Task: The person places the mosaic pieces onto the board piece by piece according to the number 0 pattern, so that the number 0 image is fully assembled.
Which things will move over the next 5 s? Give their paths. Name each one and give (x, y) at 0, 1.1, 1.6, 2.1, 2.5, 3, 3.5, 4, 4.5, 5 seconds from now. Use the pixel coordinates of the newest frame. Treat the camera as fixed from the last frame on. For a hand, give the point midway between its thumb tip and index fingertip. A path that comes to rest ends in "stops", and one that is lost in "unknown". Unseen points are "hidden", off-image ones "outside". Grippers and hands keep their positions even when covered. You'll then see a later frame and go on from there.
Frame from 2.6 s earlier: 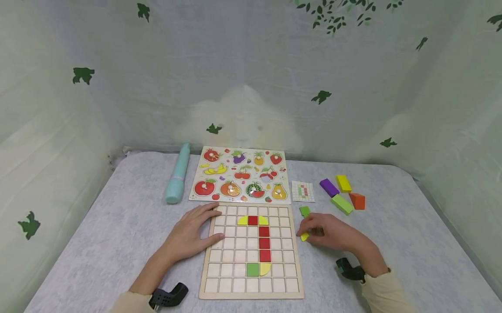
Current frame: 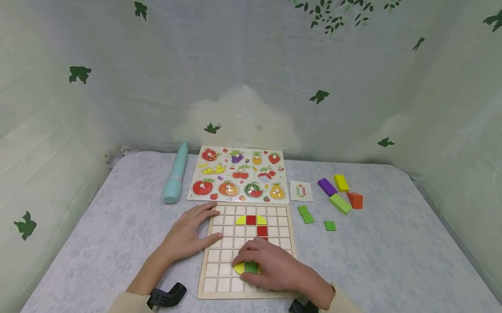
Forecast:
green square mosaic piece: (303, 210) (303, 210) (303, 210) (304, 210) (301, 212) (280, 219) (264, 234) (241, 252) stops
right hand: (228, 272) (252, 245) (280, 218) (294, 211) (291, 212) (271, 219) (253, 235) (234, 253) (233, 257) (251, 237)

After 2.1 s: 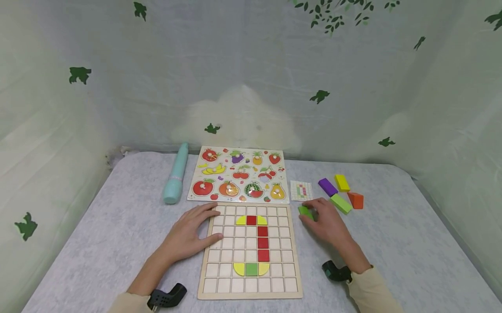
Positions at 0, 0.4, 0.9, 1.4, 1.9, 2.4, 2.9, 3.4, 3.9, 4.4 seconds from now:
green square mosaic piece: (304, 210) (301, 212) (281, 219) (264, 234) (241, 253) stops
right hand: (294, 211) (291, 212) (272, 219) (253, 236) (234, 253) (233, 258) (251, 237) (280, 217) (296, 219) (301, 218)

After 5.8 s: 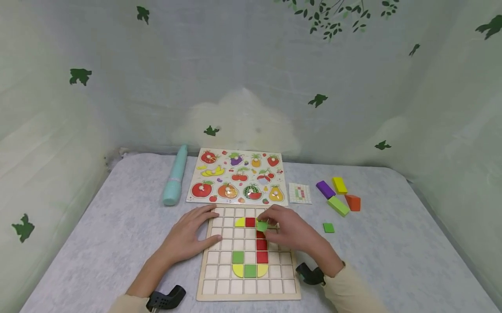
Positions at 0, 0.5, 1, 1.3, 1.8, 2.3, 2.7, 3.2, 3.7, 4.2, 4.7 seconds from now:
green square mosaic piece: (262, 226) (242, 240) (238, 245) stops
green square mosaic piece: (329, 228) (329, 228) (329, 228) (329, 228) (328, 227) (328, 227) (328, 227) (319, 222) (298, 217) (270, 217) (245, 229)
right hand: (254, 228) (236, 241) (233, 248) (240, 243) (279, 226) (307, 221) (318, 227) (310, 224) (290, 220) (262, 220) (238, 231)

